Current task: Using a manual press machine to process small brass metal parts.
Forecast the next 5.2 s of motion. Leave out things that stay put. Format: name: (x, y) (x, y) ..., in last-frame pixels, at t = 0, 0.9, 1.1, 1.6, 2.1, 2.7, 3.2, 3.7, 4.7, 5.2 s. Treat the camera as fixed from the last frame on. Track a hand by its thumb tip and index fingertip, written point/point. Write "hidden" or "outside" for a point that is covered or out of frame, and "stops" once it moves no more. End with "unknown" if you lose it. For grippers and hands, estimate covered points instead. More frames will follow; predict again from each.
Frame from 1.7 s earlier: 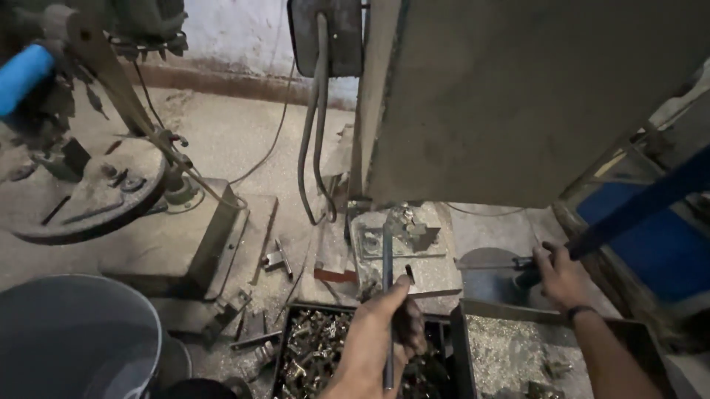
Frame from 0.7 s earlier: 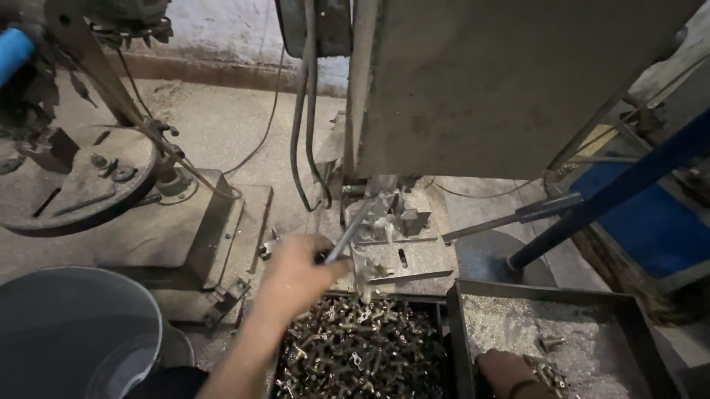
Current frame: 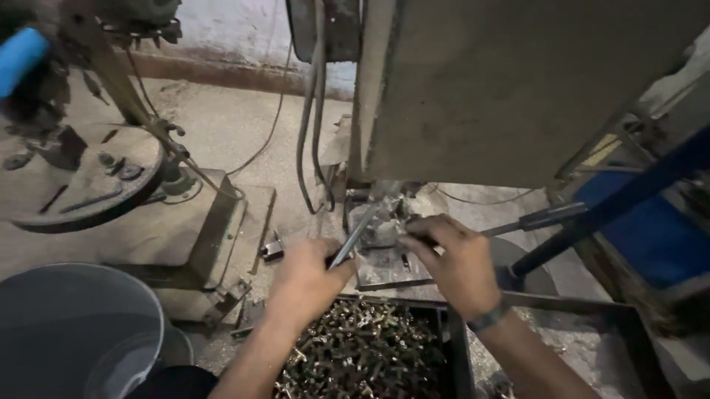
steel clamp lever rod: (332, 266) (388, 282) (392, 285) (386, 283) (332, 266) (336, 269) (386, 288) (388, 288) (339, 265) (338, 267)
press feed handle with dark grip: (519, 224) (516, 244) (518, 254) (519, 229) (519, 229) (519, 229) (519, 229) (516, 250) (524, 228) (524, 228)
small brass fitting: (404, 229) (411, 202) (411, 202) (411, 202) (411, 202) hidden hidden hidden hidden hidden
small brass fitting: hidden hidden hidden hidden hidden (410, 237) (402, 270) stops
left hand: (355, 264)/(342, 251) (402, 268)/(407, 297) (404, 268)/(410, 296) (412, 285)/(412, 303) (350, 268)/(343, 260) (355, 273)/(347, 270) (425, 299)/(418, 319) (403, 270)/(408, 299) (358, 271)/(346, 265) (357, 270)/(350, 270)
right hand: (409, 242)/(415, 229) (543, 234)/(549, 230) (539, 242)/(541, 238) (559, 268)/(554, 266) (497, 383)/(499, 381) (416, 254)/(420, 239) (516, 195)/(532, 176) (539, 235)/(545, 234) (535, 357)/(553, 338) (511, 357)/(511, 349)

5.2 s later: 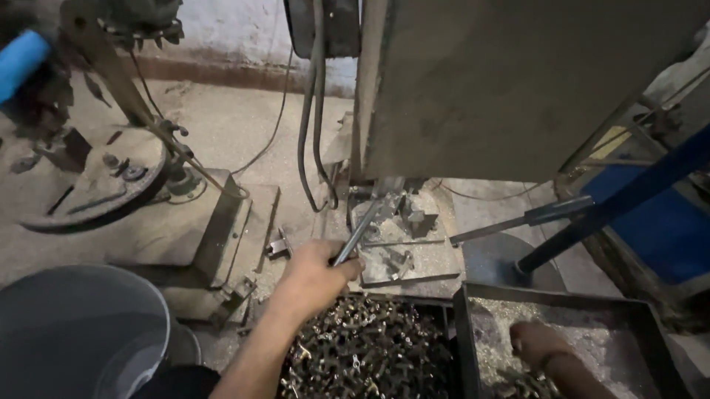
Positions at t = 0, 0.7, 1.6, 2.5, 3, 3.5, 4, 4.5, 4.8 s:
steel clamp lever rod: (338, 262) (340, 266) (382, 287) (376, 276) (337, 267) (344, 267) (347, 269) (390, 285) (388, 287)
press feed handle with dark grip: (522, 221) (522, 221) (513, 240) (524, 220) (524, 220) (524, 220) (524, 220) (520, 221) (518, 239)
small brass fitting: hidden (394, 218) (403, 203) (403, 203) (403, 203) hidden hidden hidden hidden
small brass fitting: hidden hidden hidden hidden hidden (488, 325) (404, 214) (415, 259) (415, 259)
left hand: (358, 264)/(351, 265) (358, 270)/(351, 264) (397, 264)/(401, 293) (395, 275)/(380, 291) (357, 264)/(346, 261) (367, 270)/(369, 272) (365, 270)/(358, 266) (416, 279)/(421, 306) (401, 266)/(408, 294)
right hand: (516, 350)/(516, 342) (403, 233)/(401, 214) (539, 222)/(548, 219) (535, 351)/(528, 342) (514, 380)/(514, 371) (482, 347)/(471, 319) (410, 238)/(411, 232) (536, 199)/(553, 179) (531, 221)/(538, 217)

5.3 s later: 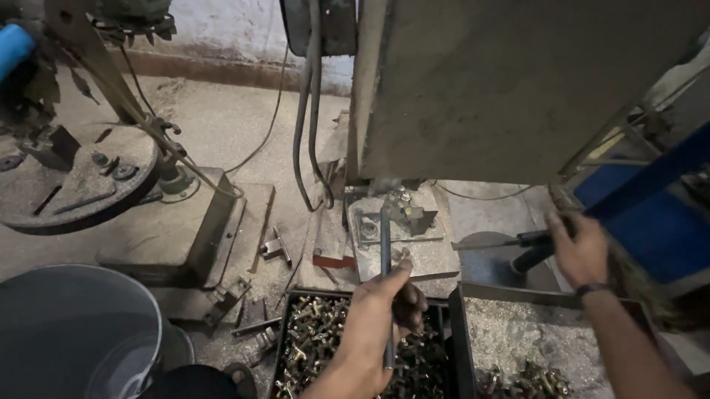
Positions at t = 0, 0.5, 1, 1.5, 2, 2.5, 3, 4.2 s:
steel clamp lever rod: (387, 283) (358, 274) (334, 263) (337, 266) (382, 282) (388, 279) (388, 284) (339, 262)
press feed handle with dark grip: (517, 241) (516, 218) (516, 218) (516, 218) (516, 218) (519, 231) (518, 242) (523, 217)
small brass fitting: hidden hidden (484, 355) (403, 237) (401, 203) (408, 199) (408, 199) hidden
left hand: (404, 267)/(408, 294) (380, 279)/(368, 294) (355, 265)/(348, 261) (357, 269)/(347, 265) (398, 299)/(388, 305) (406, 266)/(409, 290) (409, 268)/(413, 290) (358, 262)/(348, 261)
right hand: (553, 218)/(563, 217) (492, 374)/(486, 360) (484, 363)/(488, 355) (420, 249)/(420, 232) (413, 220)/(417, 208) (535, 217)/(547, 214) (537, 227)/(546, 227) (465, 311)/(454, 281)

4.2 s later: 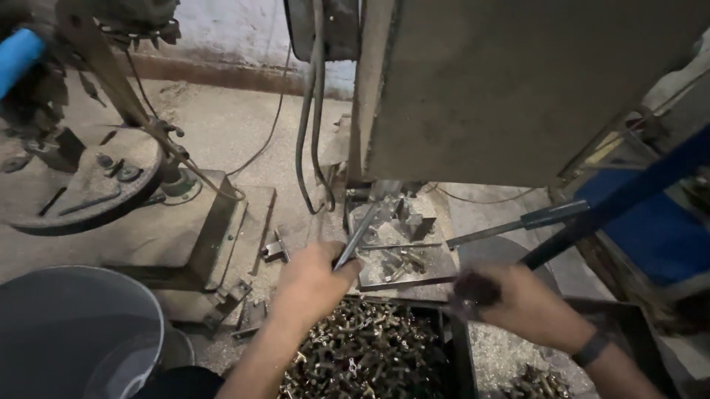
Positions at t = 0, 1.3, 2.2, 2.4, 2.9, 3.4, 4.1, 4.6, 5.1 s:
steel clamp lever rod: (338, 266) (387, 290) (364, 281) (334, 268) (337, 267) (341, 270) (389, 290) stops
press feed handle with dark grip: (519, 224) (513, 253) (518, 225) (518, 225) (518, 225) (518, 225) (518, 240) (516, 254) (518, 227)
small brass fitting: (459, 305) (403, 208) (403, 208) (403, 208) (403, 208) hidden hidden hidden hidden
small brass fitting: hidden hidden hidden hidden (493, 363) (395, 233) (411, 210) stops
left hand: (357, 267)/(346, 265) (401, 267)/(405, 294) (383, 288)/(372, 297) (352, 273)/(342, 269) (357, 270)/(350, 264) (364, 269)/(355, 261) (403, 268)/(409, 299) (406, 268)/(411, 297) (403, 279)/(406, 306)
right hand: (462, 316)/(451, 286) (521, 240)/(528, 236) (501, 390)/(497, 377) outside/(494, 397) (491, 367)/(485, 347) (408, 253)/(405, 241) (531, 223)/(538, 216) (527, 236)/(534, 235) (534, 305)/(535, 299)

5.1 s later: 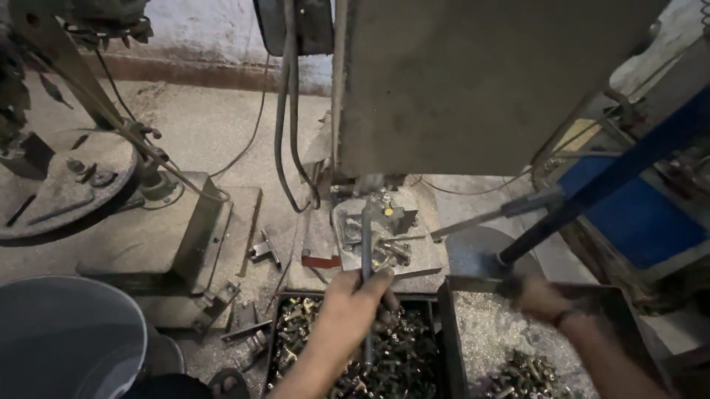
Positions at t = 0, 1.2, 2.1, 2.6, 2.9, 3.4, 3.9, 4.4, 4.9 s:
steel clamp lever rod: (367, 282) (331, 271) (338, 268) (338, 270) (336, 267) (339, 269) (333, 270) (331, 268) (319, 273)
small brass fitting: (387, 205) (375, 232) hidden hidden hidden hidden hidden hidden hidden
small brass fitting: hidden hidden hidden hidden hidden hidden (412, 348) (384, 288) (363, 209)
left hand: (383, 272)/(387, 299) (367, 249)/(365, 240) (354, 267)/(353, 259) (350, 270)/(354, 263) (349, 268)/(352, 264) (352, 269)/(353, 264) (348, 269)/(353, 264) (344, 266)/(346, 259) (349, 271)/(350, 268)
right hand: (518, 291)/(519, 285) (477, 378)/(475, 366) (481, 385)/(474, 364) (438, 330)/(446, 328) (410, 398)/(411, 384) (423, 394)/(430, 371) (399, 345)/(407, 332) (381, 296)/(395, 282) (371, 226)/(371, 211)

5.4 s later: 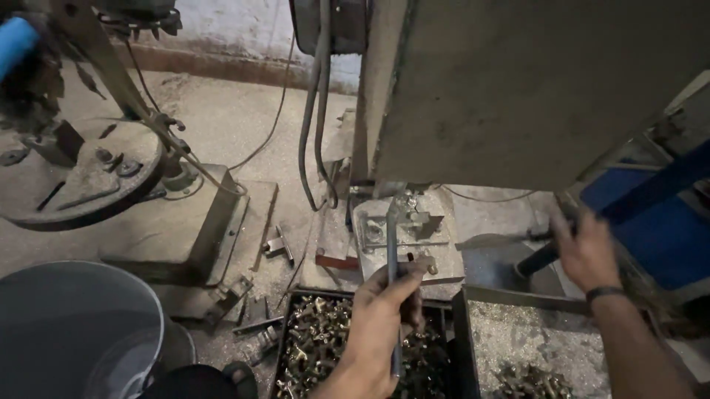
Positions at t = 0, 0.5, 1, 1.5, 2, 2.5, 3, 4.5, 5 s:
steel clamp lever rod: (393, 288) (391, 292) (384, 285) (345, 270) (348, 275) (385, 294) (390, 289) stops
press feed handle with dark grip: (525, 235) (518, 256) (520, 229) (520, 229) (520, 229) (520, 229) (522, 246) (539, 232) (539, 232)
metal tray with brass shavings and parts: (559, 360) (559, 360) (559, 360) (559, 360) (559, 360) (559, 360) (559, 360) (564, 375) (546, 364)
small brass fitting: hidden hidden hidden (493, 365) (410, 239) (411, 209) stops
left hand: (416, 279)/(426, 271) (413, 279)/(424, 272) (406, 279)/(408, 285) (360, 271)/(361, 263) (363, 275)/(361, 264) (414, 301)/(413, 308) (406, 275)/(414, 289) (415, 279)/(420, 298) (414, 277)/(420, 295)
right hand: (559, 217)/(575, 203) (537, 244)/(544, 238) (554, 299)/(550, 294) (492, 366)/(493, 359) (417, 259)/(419, 243) (494, 211)/(506, 204) (539, 238)/(550, 227) (525, 361)/(553, 383) (515, 390)/(546, 396)

